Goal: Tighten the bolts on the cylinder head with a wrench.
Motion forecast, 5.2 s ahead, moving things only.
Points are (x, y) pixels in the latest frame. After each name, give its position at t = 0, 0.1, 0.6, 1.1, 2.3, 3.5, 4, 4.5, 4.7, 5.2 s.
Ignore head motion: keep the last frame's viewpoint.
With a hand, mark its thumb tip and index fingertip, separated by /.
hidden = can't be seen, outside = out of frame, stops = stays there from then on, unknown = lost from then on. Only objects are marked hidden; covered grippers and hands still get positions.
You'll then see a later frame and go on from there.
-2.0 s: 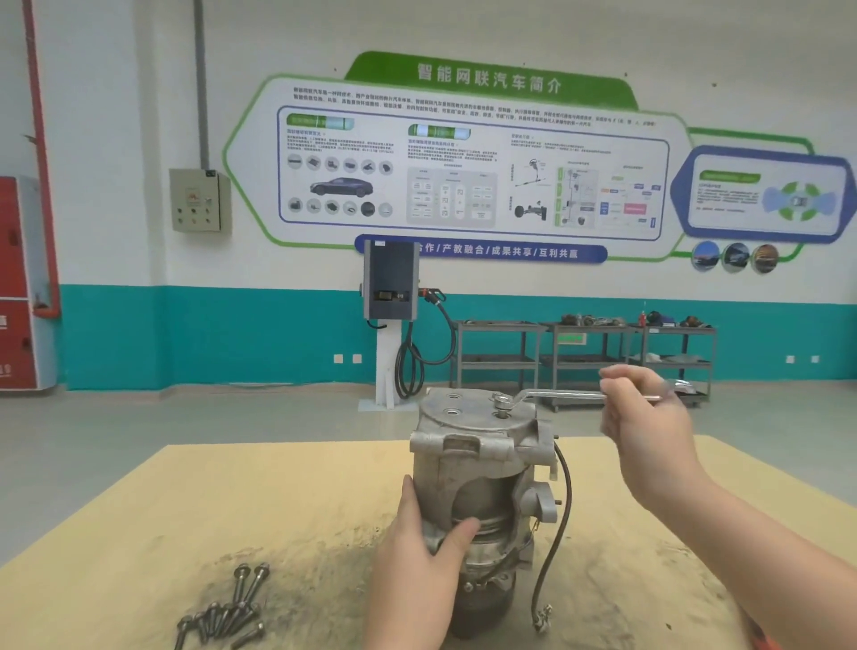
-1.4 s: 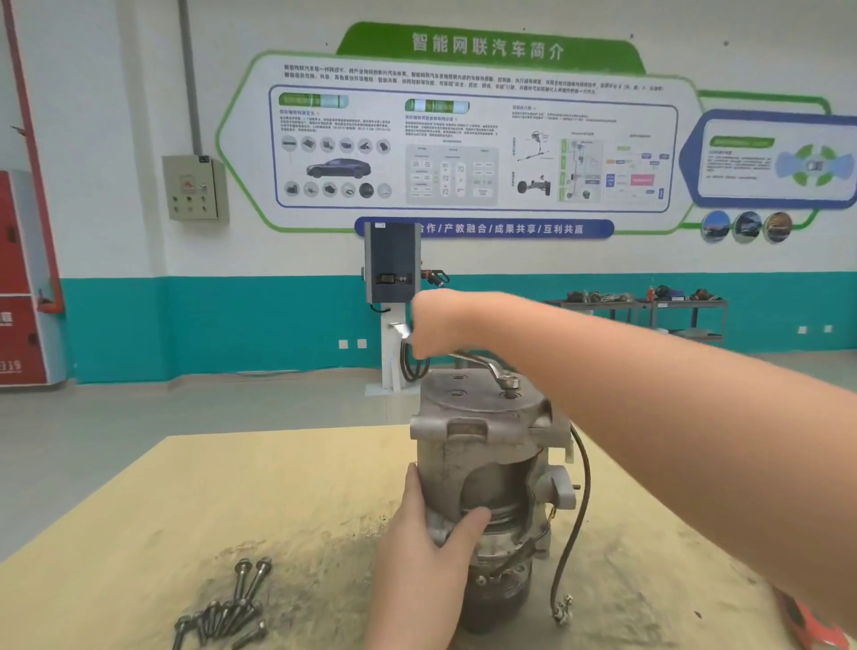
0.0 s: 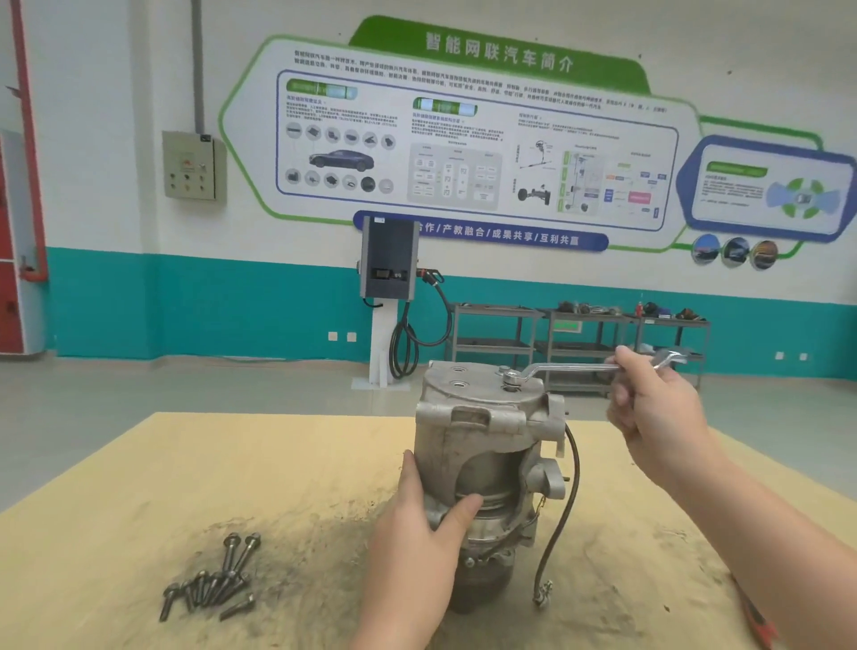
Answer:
silver offset ring wrench: (596, 367) (617, 384) (372, 327) (583, 366) (619, 384) (433, 351) (444, 362) (464, 380) (395, 356) (646, 354)
left hand: (477, 488)/(402, 433) (478, 491)/(404, 435) (468, 487)/(393, 434) (475, 487)/(397, 434) (484, 488)/(409, 432) (408, 308)/(393, 336) (656, 355)/(627, 365) (417, 336)/(428, 372) (342, 317)/(329, 328) (644, 355)/(616, 370)
right hand: (615, 351)/(619, 367) (648, 361)/(650, 393) (405, 331)/(410, 340) (604, 354)/(618, 364) (642, 370)/(670, 399) (544, 405)/(552, 400) (543, 435)/(525, 392) (548, 423)/(516, 375) (555, 420)/(529, 379) (534, 448)/(524, 416)

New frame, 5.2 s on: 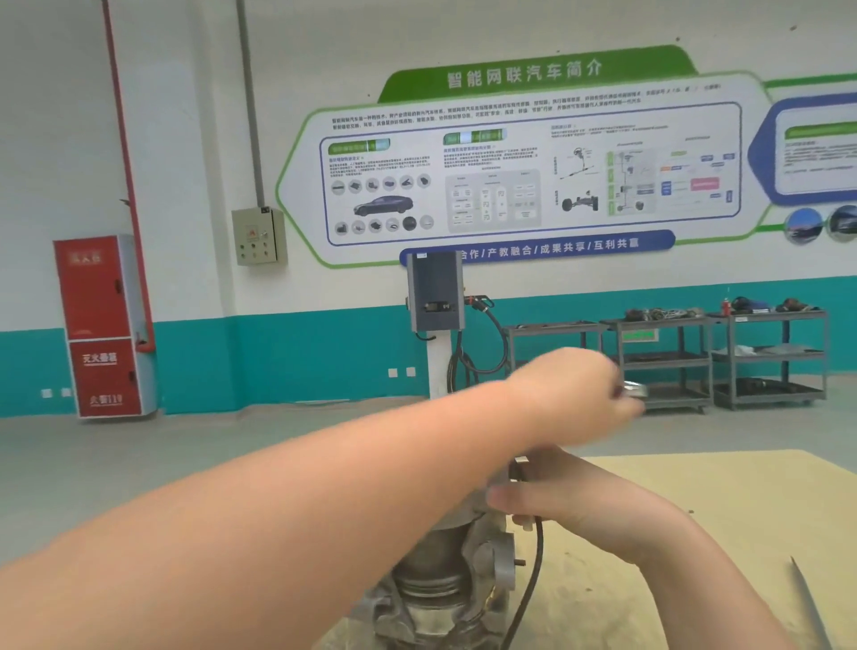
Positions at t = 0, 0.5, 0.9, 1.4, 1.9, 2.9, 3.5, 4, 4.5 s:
silver offset ring wrench: (629, 390) (365, 497) (370, 490) (428, 434) (509, 451) (567, 389) (530, 401) (570, 420) (375, 491)
grey metal compressor body: (449, 563) (434, 549) (439, 552) (413, 572) (442, 553) (442, 553) (442, 553) (442, 553) (455, 550)
long dark flange bolt: (211, 624) (211, 624) (211, 624) (211, 624) (204, 628) (425, 438) (417, 441) stops
left hand: (629, 391)/(594, 413) (350, 470)/(327, 575) (350, 490)/(342, 592) (298, 301)/(408, 380) (210, 618)/(230, 607) (424, 414)/(427, 414) (359, 381)/(393, 368) (529, 375)/(527, 350) (441, 530)/(434, 516)
right hand: (479, 521)/(479, 478) (469, 536)/(488, 460) (412, 493)/(479, 454) (387, 427)/(374, 460) (413, 409)/(439, 455) (558, 366)/(578, 344) (518, 371)/(533, 346) (506, 377)/(520, 361) (431, 495)/(461, 412)

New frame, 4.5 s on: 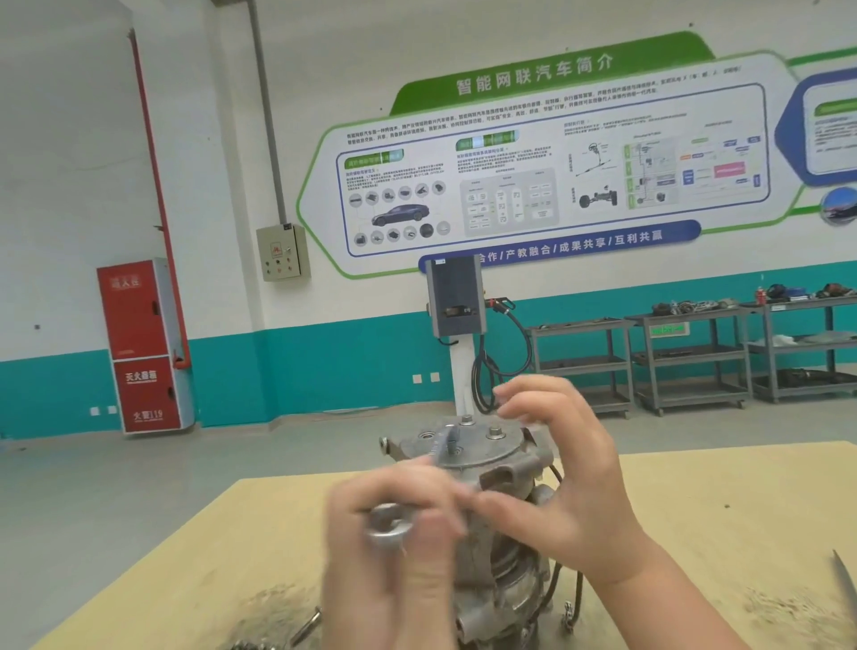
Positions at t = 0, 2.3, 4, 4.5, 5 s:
silver offset ring wrench: (422, 476) hidden (345, 418) (363, 430) (395, 451)
grey metal compressor body: (489, 543) (517, 563) (473, 534) (482, 528) (484, 533)
long dark flange bolt: (451, 441) hidden (430, 441) (426, 442) (421, 442)
left hand: (479, 505)/(472, 497) (552, 450)/(502, 534) (296, 391)/(308, 406) (519, 372)/(519, 377) (380, 440)/(388, 508)
right hand: (466, 486)/(489, 412) (515, 451)/(510, 420) (503, 439)/(505, 421) (504, 459)/(493, 422) (518, 450)/(500, 425)

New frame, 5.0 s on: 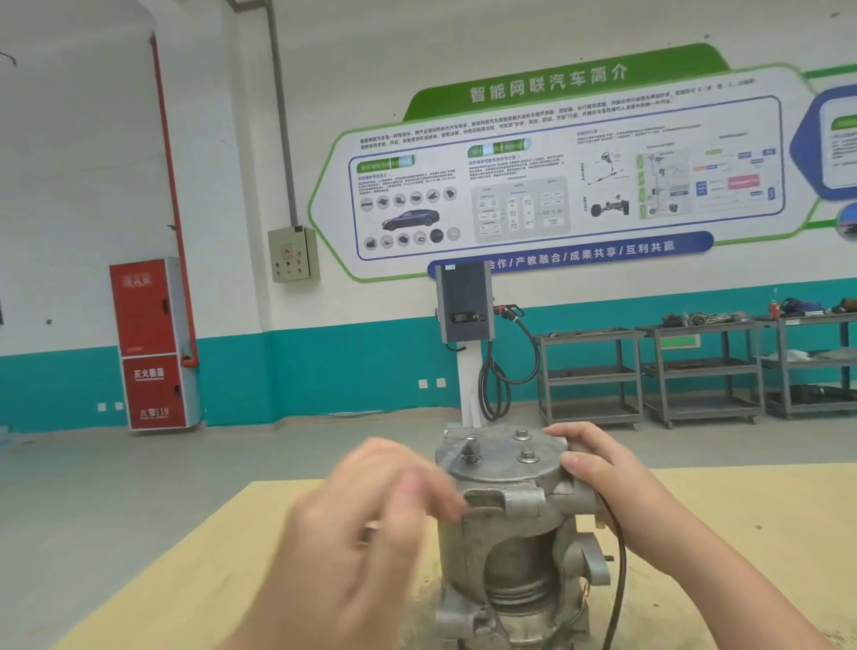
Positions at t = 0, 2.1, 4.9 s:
silver offset ring wrench: (446, 462) hidden (534, 457)
grey metal compressor body: (512, 547) (510, 542) (486, 511)
left hand: (430, 449)/(441, 522) (573, 374)/(568, 382) (802, 484)/(746, 508)

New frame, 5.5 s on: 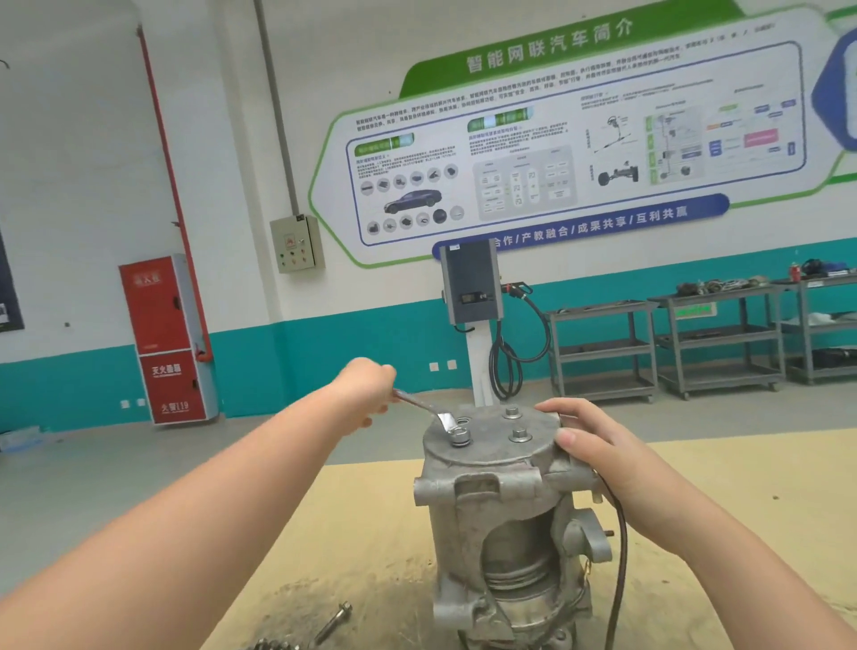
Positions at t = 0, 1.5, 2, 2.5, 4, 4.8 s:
silver offset ring wrench: (408, 401) hidden (562, 448) (578, 413) (600, 371) (587, 377)
grey metal compressor body: (502, 529) hidden hidden (495, 546) stops
long dark flange bolt: (459, 437) hidden (451, 448) (492, 440) stops
long dark flange bolt: (332, 623) (332, 623) (332, 623) (332, 623) hidden (438, 426)

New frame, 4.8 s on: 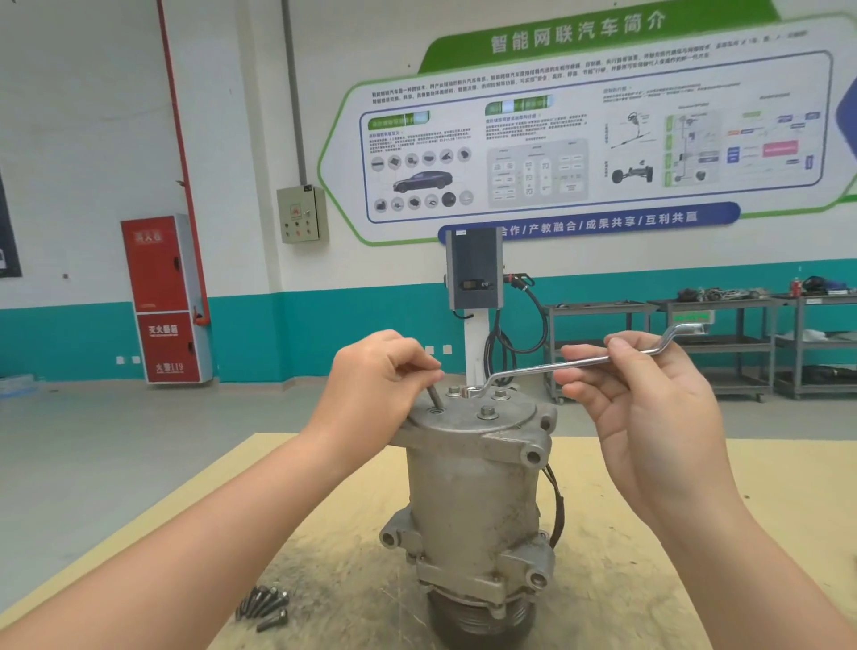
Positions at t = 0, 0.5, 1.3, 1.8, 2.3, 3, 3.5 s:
silver offset ring wrench: (583, 362) (574, 362) (541, 374) (517, 428) (339, 397) (327, 399) (319, 401)
grey metal compressor body: (475, 509) (475, 509) (475, 509) (492, 552) (470, 508) stops
left hand: (436, 374)/(435, 373) (437, 385)/(440, 384) (386, 366)/(409, 351) (582, 444)/(570, 408) (238, 383)/(244, 373) (664, 327)/(629, 360) (237, 358)/(264, 393)
right hand: (614, 339)/(610, 339) (610, 341)/(606, 340) (555, 362)/(547, 365) (483, 427)/(475, 430) (492, 437)/(530, 372) (500, 428)/(508, 393) (503, 430)/(519, 371)

